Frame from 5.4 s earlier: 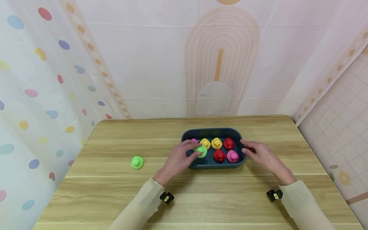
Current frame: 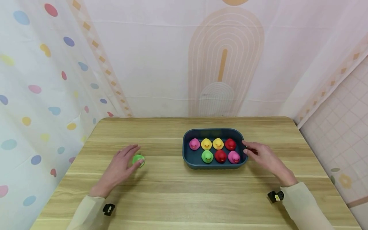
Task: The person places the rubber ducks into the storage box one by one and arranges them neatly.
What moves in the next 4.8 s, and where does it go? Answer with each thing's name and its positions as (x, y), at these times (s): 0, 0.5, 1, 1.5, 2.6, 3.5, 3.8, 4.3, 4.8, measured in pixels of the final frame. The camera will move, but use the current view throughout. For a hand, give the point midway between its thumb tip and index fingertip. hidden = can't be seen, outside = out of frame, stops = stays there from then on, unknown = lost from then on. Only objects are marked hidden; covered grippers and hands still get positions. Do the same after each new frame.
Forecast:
green rubber duck: (139, 160) (139, 161) (139, 161) (141, 162) (150, 162) (164, 161) (169, 161) (178, 157) (184, 155)
left hand: (134, 153) (132, 157) (132, 159) (132, 160) (140, 159) (156, 160) (161, 159) (169, 157) (175, 155)

